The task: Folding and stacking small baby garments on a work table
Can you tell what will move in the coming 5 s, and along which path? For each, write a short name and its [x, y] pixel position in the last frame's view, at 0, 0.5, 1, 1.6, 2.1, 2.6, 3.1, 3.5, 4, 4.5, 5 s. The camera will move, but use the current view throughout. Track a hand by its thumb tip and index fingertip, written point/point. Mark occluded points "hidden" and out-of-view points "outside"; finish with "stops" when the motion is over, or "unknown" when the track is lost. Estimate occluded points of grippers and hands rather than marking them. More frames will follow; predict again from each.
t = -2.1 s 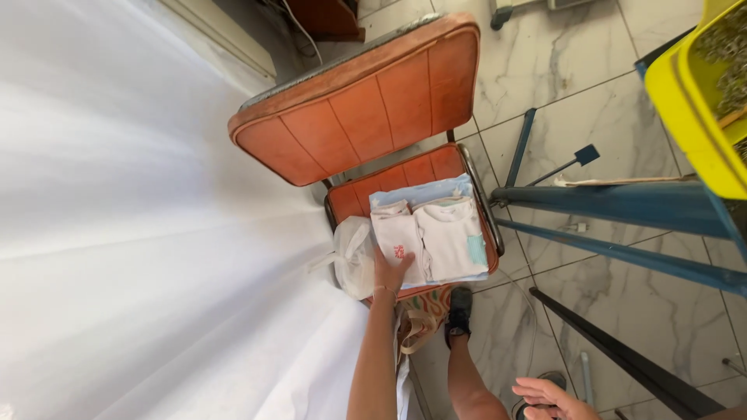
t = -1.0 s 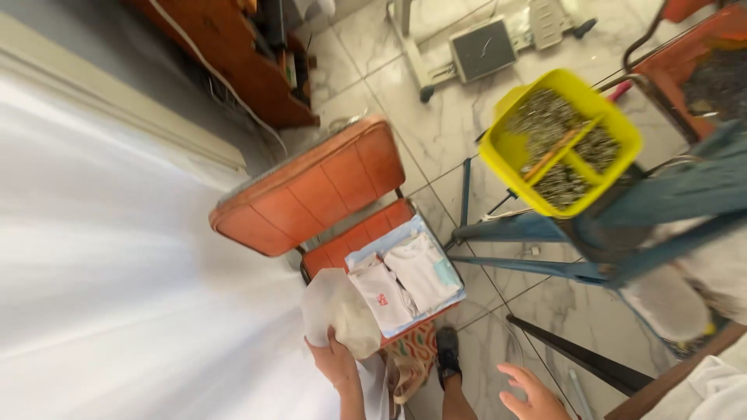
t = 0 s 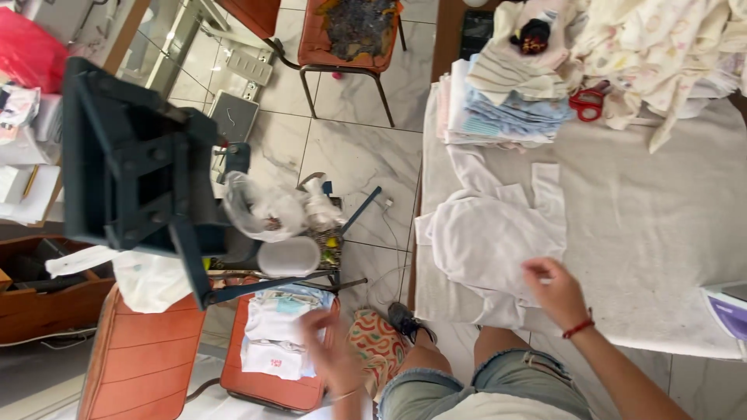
white baby bodysuit with bear print: [496, 241] [508, 243] [518, 250] [522, 245] [501, 242] [504, 242] [504, 245] [497, 243] [494, 239] [507, 237] [508, 237]
left hand: [315, 318]/[309, 316] [520, 311]/[518, 302] [488, 271]/[472, 268] [515, 296]/[525, 269] [543, 283]/[532, 279] [568, 280]/[571, 245] [479, 289]/[469, 284] [474, 265]/[451, 276] [468, 262]/[455, 274] [483, 266]/[481, 261] [481, 251]/[480, 243]
right hand: [519, 277]/[515, 270] [558, 285]/[569, 299] [563, 305]/[562, 303] [570, 320]/[558, 310] [587, 259]/[578, 262] [559, 188]/[568, 183] [577, 270]/[566, 265] [551, 247]/[548, 247] [527, 289]/[532, 289] [546, 231]/[533, 234] [534, 232]/[524, 235]

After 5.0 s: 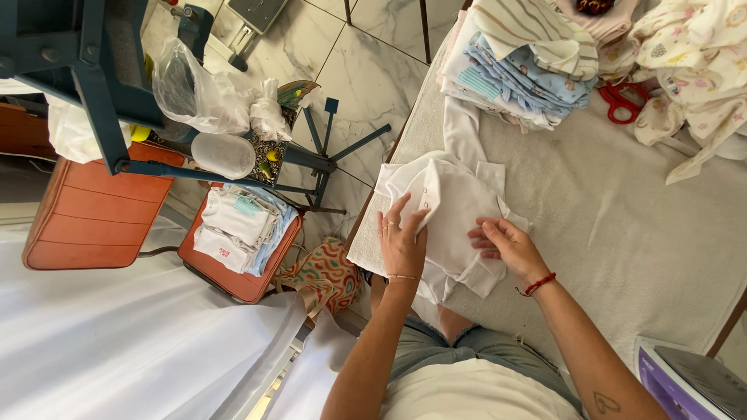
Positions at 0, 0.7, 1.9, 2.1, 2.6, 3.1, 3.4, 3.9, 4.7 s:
white baby bodysuit with bear print: [458, 216] [458, 216] [509, 230] [511, 250] [537, 253] [556, 270] [582, 240] stops
white baby bib with dark lettering: hidden hidden [438, 217] [438, 217] [438, 217] [443, 218] [515, 273] [563, 252] [540, 288]
white long-sleeved baby bodysuit: hidden [476, 187] [476, 187] [476, 187] [476, 187] [476, 187] [476, 187] [476, 187] [451, 226]
left hand: [424, 220]/[425, 212] [417, 215]/[404, 188] [514, 283]/[517, 256] [499, 258]/[483, 237] [530, 303]/[554, 280] [458, 250]/[457, 239] [469, 238]/[476, 240] [519, 274]/[538, 265] [397, 300]/[384, 274]
right hand: [485, 221]/[477, 220] [474, 224]/[477, 224] [516, 237]/[515, 231] [521, 241]/[521, 233] [563, 260]/[540, 260] [566, 274]/[618, 266] [547, 278]/[565, 234] [579, 268]/[582, 245] [503, 210]/[509, 194]

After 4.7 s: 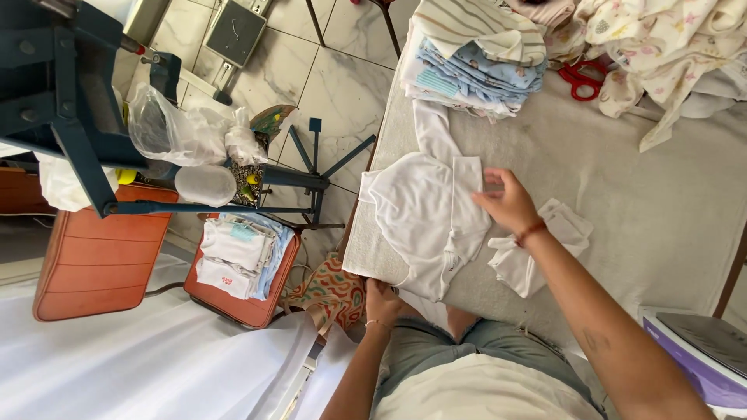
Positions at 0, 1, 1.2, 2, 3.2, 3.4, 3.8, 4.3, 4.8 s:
white long-sleeved baby bodysuit: [426, 216] [415, 209] [417, 201] [426, 214] [434, 217] [433, 221] [429, 207] [427, 209] [440, 199]
left hand: [394, 298]/[378, 275] [455, 255]/[448, 234] [440, 274]/[436, 251] [397, 207]/[382, 205] [427, 291]/[441, 284] [437, 281]/[437, 275] [390, 218]/[387, 217] [401, 221]/[379, 212] [429, 244]/[427, 202]
right hand: [478, 195]/[483, 178] [499, 217]/[492, 220] [444, 260]/[439, 259] [429, 187]/[433, 170] [503, 224]/[477, 230] [510, 251]/[479, 249] [462, 226]/[464, 205] [454, 196]/[472, 187] [458, 181]/[460, 187]

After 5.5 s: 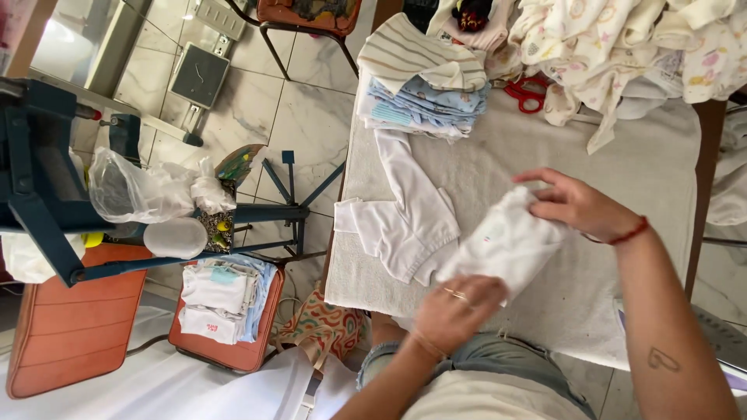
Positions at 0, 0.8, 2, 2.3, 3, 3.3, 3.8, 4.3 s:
white long-sleeved baby bodysuit: [509, 243] [537, 241] stops
white baby pants: [406, 219] [403, 215] [402, 224] [410, 251] [432, 264] [479, 382] [495, 350] [588, 303]
left hand: [490, 294]/[499, 282] [407, 280]/[401, 267] [424, 269]/[398, 227] [370, 256]/[380, 239] [372, 305]/[378, 288] outside/[489, 413] [489, 393]/[444, 392] [512, 264]/[512, 263]
right hand: [525, 210]/[504, 182] [453, 238]/[445, 230] [438, 292]/[421, 250] [443, 252]/[465, 209] [473, 259]/[470, 231] [527, 418]/[527, 418] [520, 381]/[533, 283] [609, 332]/[612, 305]

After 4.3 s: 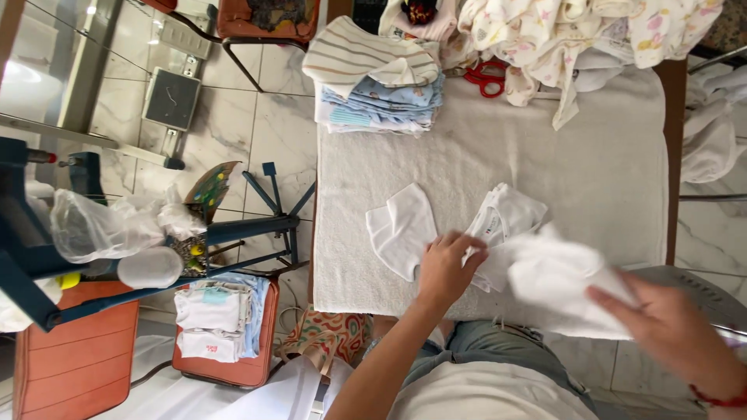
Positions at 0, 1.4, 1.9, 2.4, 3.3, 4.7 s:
white baby pants: [560, 283] [614, 272] [606, 270] [506, 222] [505, 207] hidden
white baby bib with red lettering: [400, 230] [400, 230] [400, 230] [408, 228] [464, 255] [492, 241]
left hand: [485, 253]/[486, 252] [506, 234]/[496, 236] [494, 231]/[489, 234] [380, 239]/[375, 225] [410, 320]/[429, 295] [473, 264]/[465, 262]
right hand: [584, 310]/[587, 282] [641, 282]/[639, 281] [631, 276]/[631, 285] [490, 263]/[481, 234] [494, 214]/[444, 239] [489, 204]/[497, 201]

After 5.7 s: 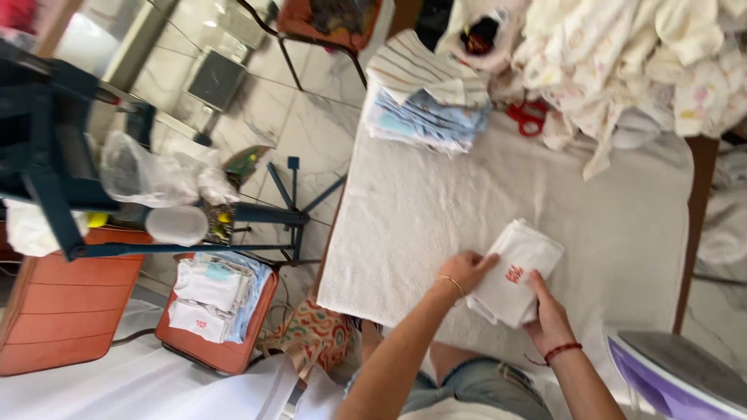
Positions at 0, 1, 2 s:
white baby bib with red lettering: [516, 273] [236, 353] [189, 350]
left hand: [493, 253]/[481, 262] [223, 365]/[235, 356] [179, 362]/[170, 366]
right hand: [531, 270]/[518, 270] [227, 364]/[244, 355] [251, 342]/[265, 342]

